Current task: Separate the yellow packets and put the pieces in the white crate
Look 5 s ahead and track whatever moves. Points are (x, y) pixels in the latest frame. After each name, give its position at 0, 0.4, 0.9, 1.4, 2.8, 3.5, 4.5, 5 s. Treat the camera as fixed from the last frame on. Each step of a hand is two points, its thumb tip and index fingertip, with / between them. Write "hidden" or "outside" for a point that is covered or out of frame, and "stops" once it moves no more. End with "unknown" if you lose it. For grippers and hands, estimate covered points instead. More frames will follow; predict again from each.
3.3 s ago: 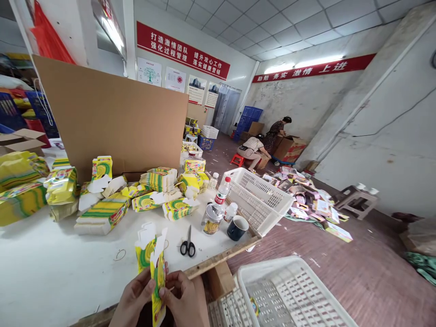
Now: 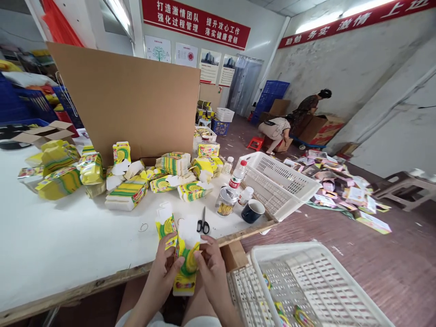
yellow-green paper packet: (187, 260) (189, 279) (188, 273) (188, 270) hidden hidden hidden hidden
yellow-green paper packet: (166, 227) (166, 227) (166, 227) (166, 227) (172, 233) (177, 251) (185, 269) (185, 271)
left hand: (183, 255)/(181, 235) (186, 269)/(188, 247) (187, 262)/(190, 243) (186, 264)/(191, 242) (173, 248)/(173, 233) (175, 239)/(181, 236) (185, 260)/(187, 240) (186, 261)/(188, 236)
right hand: (196, 252)/(197, 239) (198, 249)/(195, 255) (192, 259)/(192, 243) (195, 257)/(194, 242) (181, 233)/(182, 235) (181, 246)/(182, 252) (194, 248)/(192, 238) (189, 257)/(189, 242)

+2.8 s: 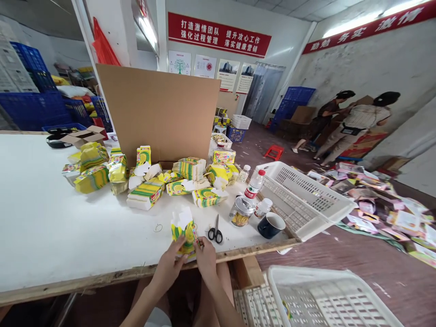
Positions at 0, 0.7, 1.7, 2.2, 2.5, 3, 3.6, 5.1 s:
yellow-green paper packet: (187, 236) (193, 255) (201, 274) (200, 276) (202, 275) hidden hidden hidden
yellow-green paper packet: hidden (182, 231) (182, 231) (182, 231) (182, 231) (183, 234) (188, 242) (202, 279)
left hand: (187, 251)/(187, 236) (190, 243)/(195, 241) (199, 265)/(202, 245) (201, 266)/(203, 242) (202, 265)/(203, 241) (192, 258)/(193, 237) (182, 238)/(187, 232) (197, 279)/(198, 255)
right hand: (194, 237)/(195, 240) (195, 251)/(196, 257) (209, 254)/(207, 245) (203, 263)/(203, 248) (207, 257)/(204, 244) (247, 256)/(248, 252) (201, 243)/(199, 241) (206, 258)/(205, 262)

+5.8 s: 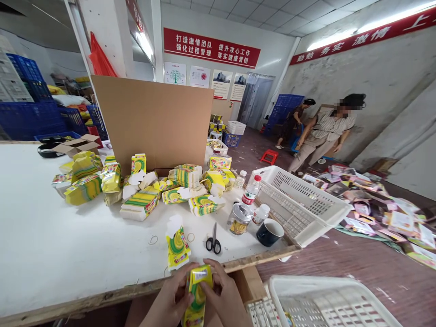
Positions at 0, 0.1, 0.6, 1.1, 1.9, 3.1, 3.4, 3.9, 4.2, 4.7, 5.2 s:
yellow-green paper packet: (178, 245) (178, 245) (178, 245) (178, 245) (178, 245) (179, 247) (182, 248) (185, 261) (184, 267) (185, 275) (193, 281)
left hand: (195, 293)/(200, 264) (194, 297)/(199, 266) (196, 298)/(202, 267) (198, 296)/(203, 262) (196, 294)/(202, 262) (178, 260)/(184, 254) (184, 268)/(189, 254) (175, 252)/(181, 245) (179, 264)/(187, 252) (182, 265)/(187, 262) (185, 279)/(182, 247)
right hand: (199, 281)/(200, 263) (201, 282)/(200, 264) (203, 283)/(202, 266) (201, 285)/(203, 262) (209, 269)/(203, 262) (293, 276)/(295, 274) (203, 258)/(202, 255) (196, 259)/(194, 258) (191, 267)/(191, 267) (190, 269)/(192, 280) unknown

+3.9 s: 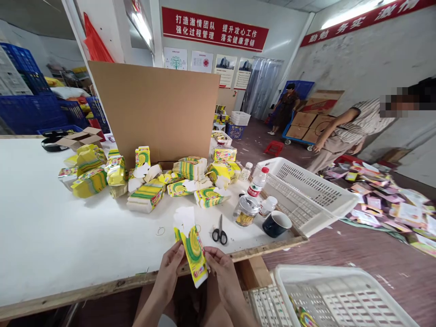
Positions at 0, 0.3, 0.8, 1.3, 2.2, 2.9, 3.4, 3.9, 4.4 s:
yellow-green paper packet: (193, 253) (193, 259) (194, 266) (203, 272) (207, 288) (204, 282) (214, 291) hidden hidden
left hand: (184, 245)/(188, 238) (189, 256)/(196, 245) (192, 257)/(196, 254) (195, 272)/(190, 239) (204, 284)/(207, 257) (203, 278)/(203, 249) (212, 276)/(215, 255) (193, 260)/(195, 238) (184, 257)/(185, 239)
right hand: (205, 251)/(202, 250) (201, 260)/(200, 258) (200, 261)/(201, 271) unknown

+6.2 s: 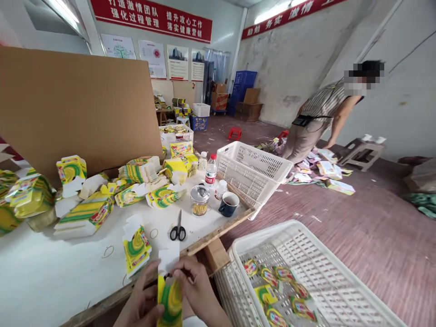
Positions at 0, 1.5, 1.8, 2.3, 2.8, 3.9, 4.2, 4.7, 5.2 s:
yellow-green paper packet: (170, 295) (175, 284) (162, 289) hidden hidden hidden hidden hidden hidden
yellow-green paper packet: (137, 247) (137, 247) (137, 247) (136, 247) (140, 250) (150, 253) (147, 275) (153, 274) (158, 274)
left hand: (164, 297)/(162, 258) (173, 273)/(179, 249) (162, 264)/(172, 248) (137, 265)/(146, 253) (137, 265)/(145, 249) (142, 248)/(143, 233) (143, 266)/(148, 246) (149, 266)/(157, 240) (154, 266)/(162, 240)
right hand: (173, 270)/(170, 271) (179, 259)/(179, 251) (170, 256)/(169, 254) (197, 250)/(197, 247) (158, 247)/(157, 238) (154, 255)/(157, 254) (156, 254)/(156, 244) (168, 242)/(170, 236) (165, 260)/(168, 242)

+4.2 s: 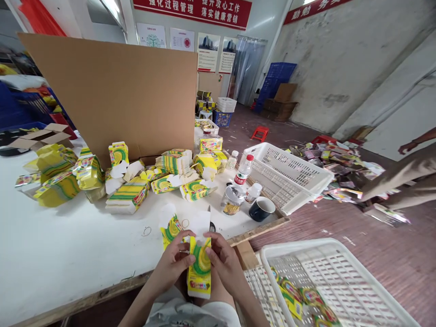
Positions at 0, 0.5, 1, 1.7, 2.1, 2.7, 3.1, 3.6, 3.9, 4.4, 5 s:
yellow-green paper packet: (200, 264) (205, 265) (208, 265) (212, 266) (209, 265) (265, 271) hidden hidden hidden hidden hidden
yellow-green paper packet: (172, 231) (172, 231) (172, 231) (172, 231) (172, 231) (173, 230) (179, 235) (186, 245) (187, 247) (192, 242) (197, 269)
left hand: (197, 256)/(196, 237) (202, 257)/(202, 233) (206, 257)/(207, 234) (210, 256)/(212, 235) (209, 255)/(209, 232) (191, 241)/(193, 230) (186, 249)/(188, 236) (180, 236)/(187, 229) (182, 236)/(188, 227) (189, 241)/(180, 222) (194, 261)/(190, 228)
right hand: (207, 247)/(203, 237) (220, 239)/(215, 231) (210, 253)/(211, 236) (213, 255)/(216, 237) (214, 248)/(212, 233) (265, 254)/(263, 251) (195, 241)/(194, 234) (195, 239)/(192, 241) (194, 244)/(193, 244) (197, 245)/(200, 237) (206, 242)/(203, 243)

